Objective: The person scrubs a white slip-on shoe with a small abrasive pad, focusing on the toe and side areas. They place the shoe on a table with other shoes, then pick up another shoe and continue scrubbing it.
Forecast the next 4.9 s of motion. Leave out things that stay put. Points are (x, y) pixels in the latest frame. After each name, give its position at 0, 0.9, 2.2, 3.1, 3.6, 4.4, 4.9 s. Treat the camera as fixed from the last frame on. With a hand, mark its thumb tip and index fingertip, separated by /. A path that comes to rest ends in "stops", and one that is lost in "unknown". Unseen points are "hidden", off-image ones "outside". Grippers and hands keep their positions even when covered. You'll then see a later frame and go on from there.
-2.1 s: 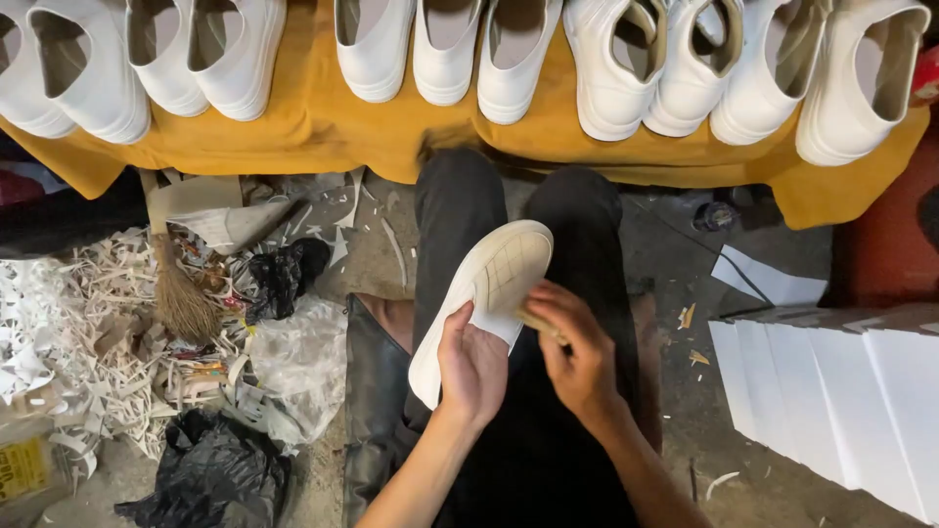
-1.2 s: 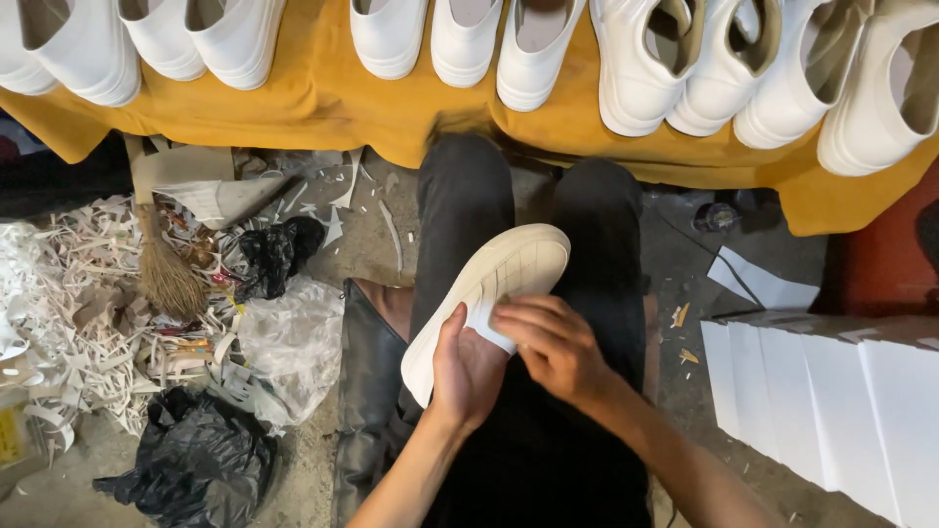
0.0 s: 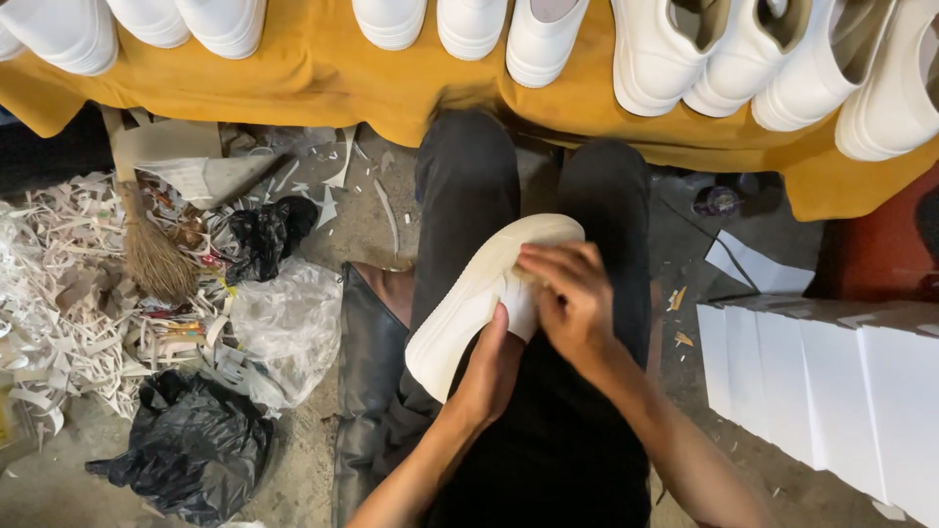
white slip-on shoe: (481, 298) (488, 298) (527, 289) (528, 280) (527, 283) (526, 282) (518, 288)
small tan abrasive pad: (528, 271) (527, 296) (592, 254) (549, 295) (584, 262) (672, 211) (587, 253)
left hand: (500, 281)/(543, 271) (515, 293)/(528, 282) (467, 261)/(546, 265) (474, 248)/(544, 252) (484, 248)/(546, 253) (483, 245)/(545, 254) (486, 259)/(552, 265)
right hand: (540, 273)/(517, 264) (520, 323)/(514, 330) (600, 262)/(584, 248) (550, 315)/(531, 305) (587, 282)/(569, 267) (678, 222)/(678, 195) (599, 255)/(577, 246)

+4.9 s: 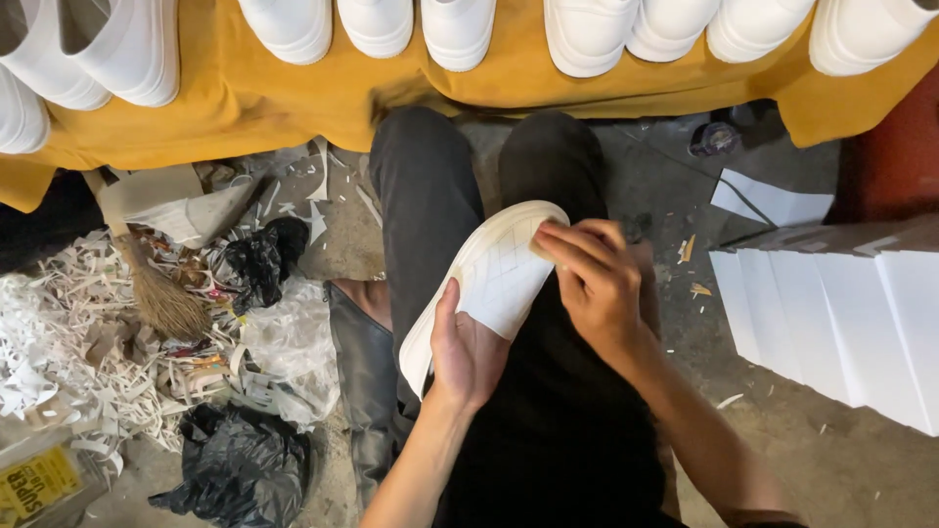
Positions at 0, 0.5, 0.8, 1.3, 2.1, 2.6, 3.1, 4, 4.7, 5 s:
small tan abrasive pad: (546, 242) (545, 239) (621, 171) (506, 301) (520, 291) (522, 307) (502, 314) (515, 307) (625, 206) (510, 347)
left hand: (442, 267)/(518, 257) (446, 262)/(529, 261) (434, 264)/(510, 266) (460, 276)/(525, 272) (460, 276)/(529, 267) (451, 274)/(525, 265) (458, 273)/(526, 272) (465, 307)/(529, 279) (454, 296)/(529, 274) (447, 294)/(534, 288)
right hand: (560, 241)/(534, 237) (567, 238)/(531, 229) (636, 180)/(618, 160) (499, 304)/(487, 299) (515, 293)/(512, 303) (509, 301)/(505, 302) (494, 315)/(497, 316) (509, 311)/(515, 324) (618, 189)/(621, 200) (508, 336)/(493, 335)

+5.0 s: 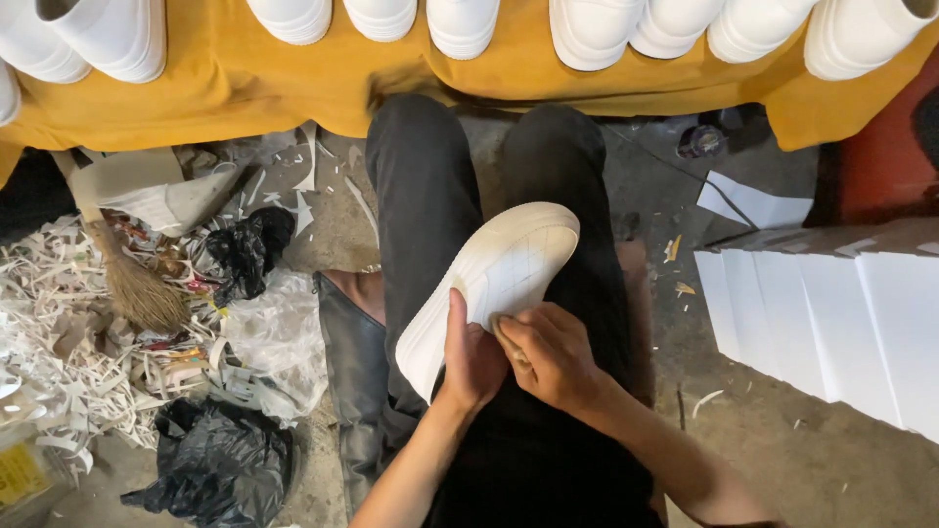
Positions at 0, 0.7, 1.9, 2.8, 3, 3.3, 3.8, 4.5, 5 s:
white slip-on shoe: (489, 290) (492, 278) (436, 251) (453, 256) (463, 267) (463, 276) (471, 290) (464, 292) (476, 287)
small tan abrasive pad: (509, 337) (616, 202) (479, 266) (528, 231) (552, 198) (564, 201) (539, 238) (527, 250) (561, 249)
left hand: (446, 282)/(533, 279) (409, 255)/(499, 240) (332, 264)/(350, 278) (354, 259)/(436, 231) (400, 266)/(467, 238) (450, 270)/(496, 246) (527, 324)/(526, 341) (498, 292)/(513, 276) (435, 280)/(519, 260)
right hand: (507, 326)/(492, 324) (611, 196)/(610, 198) (457, 254)/(465, 249) (519, 223)/(523, 226) (542, 187)/(542, 187) (550, 188)/(548, 193) (527, 232)/(526, 236) (518, 243)/(527, 251) (553, 236)/(549, 242)

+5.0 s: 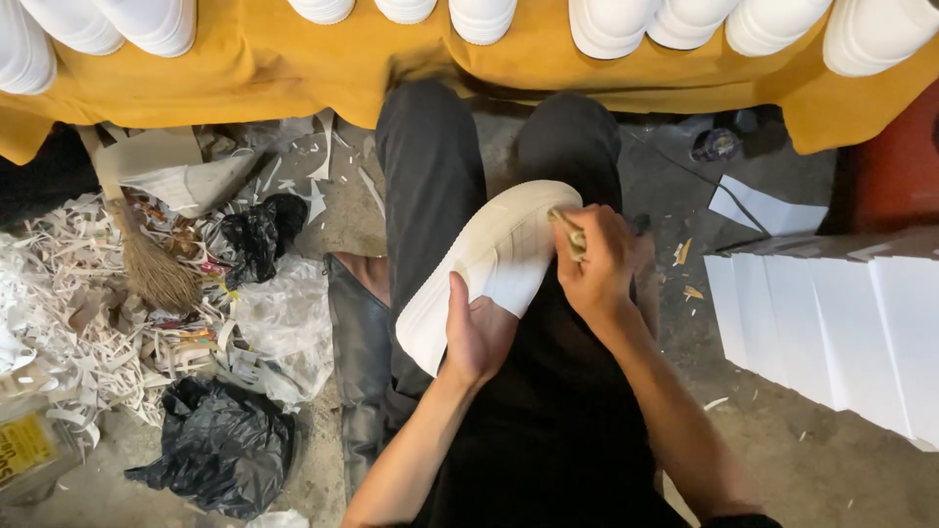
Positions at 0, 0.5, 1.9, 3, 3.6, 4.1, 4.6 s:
white slip-on shoe: (484, 268) (493, 281) (467, 291) (444, 385) stops
small tan abrasive pad: (569, 233) (637, 225) (687, 250) (461, 312) (458, 295) (465, 284) (459, 285)
left hand: (443, 259)/(528, 245) (571, 334)/(533, 364) (526, 381)/(527, 307) (441, 418)/(457, 320) stops
right hand: (562, 219)/(557, 226) (619, 212)/(633, 215) (666, 243)/(670, 231) (460, 333)/(447, 327) (465, 313)/(444, 302) (473, 291)/(444, 276) (468, 295)/(441, 288)

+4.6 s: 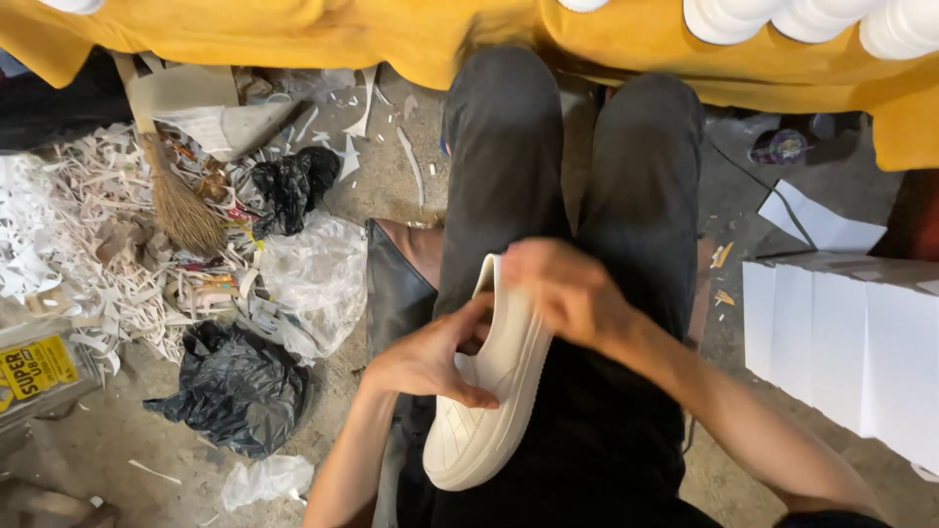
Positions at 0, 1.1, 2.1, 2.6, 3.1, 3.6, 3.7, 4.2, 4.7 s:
white slip-on shoe: (490, 375) (642, 360) (616, 354) (627, 366) (560, 413) (534, 404) (532, 405) (550, 395) (543, 403)
small tan abrasive pad: (524, 274) (732, 405) (688, 403) (711, 387) (604, 413) (551, 398) (553, 375) (571, 426) (550, 466)
left hand: (494, 409)/(512, 314) (686, 440)/(669, 392) (679, 433)/(645, 403) (667, 445)/(661, 391) (577, 524)/(523, 461) outside/(465, 471) outside/(464, 474) (545, 520)/(506, 465) outside/(501, 476)
right hand: (533, 286)/(503, 274) (754, 441)/(714, 404) (698, 411)/(656, 372) (714, 369)/(685, 363) (629, 422)/(575, 387) (578, 413)/(531, 395) (577, 397)/(536, 365) (579, 430)/(539, 417) (578, 475)/(546, 456)

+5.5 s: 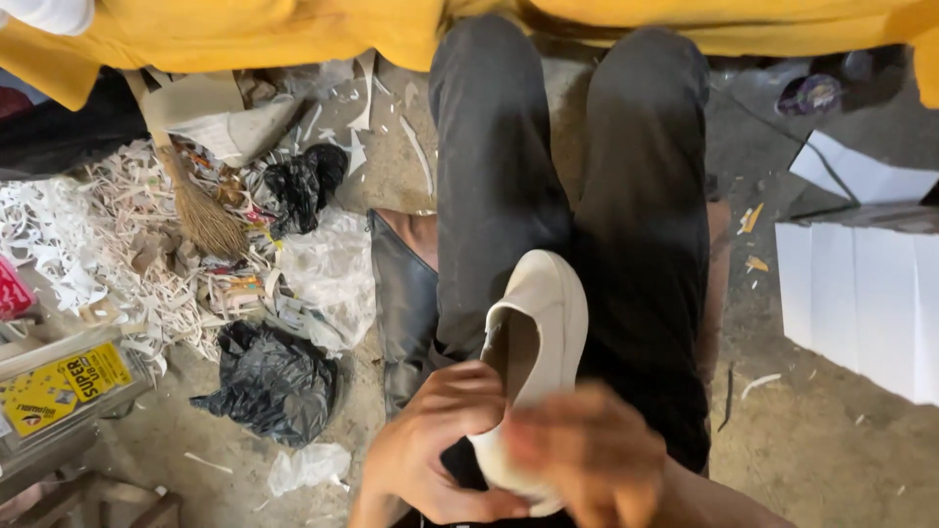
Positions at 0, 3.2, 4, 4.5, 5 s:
white slip-on shoe: (531, 367) outside stops
small tan abrasive pad: (528, 437) hidden (693, 228) (612, 206) (640, 173)
white slip-on shoe: hidden outside (604, 232) (564, 212) (546, 200)
left hand: (528, 504)/(473, 450) outside (531, 271)/(555, 200) (554, 209)/(594, 177) (538, 213)/(593, 189)
right hand: (565, 476)/(517, 452) (612, 221)/(583, 202) (692, 236)/(705, 207) (617, 203)/(601, 193) (647, 165)/(630, 166)

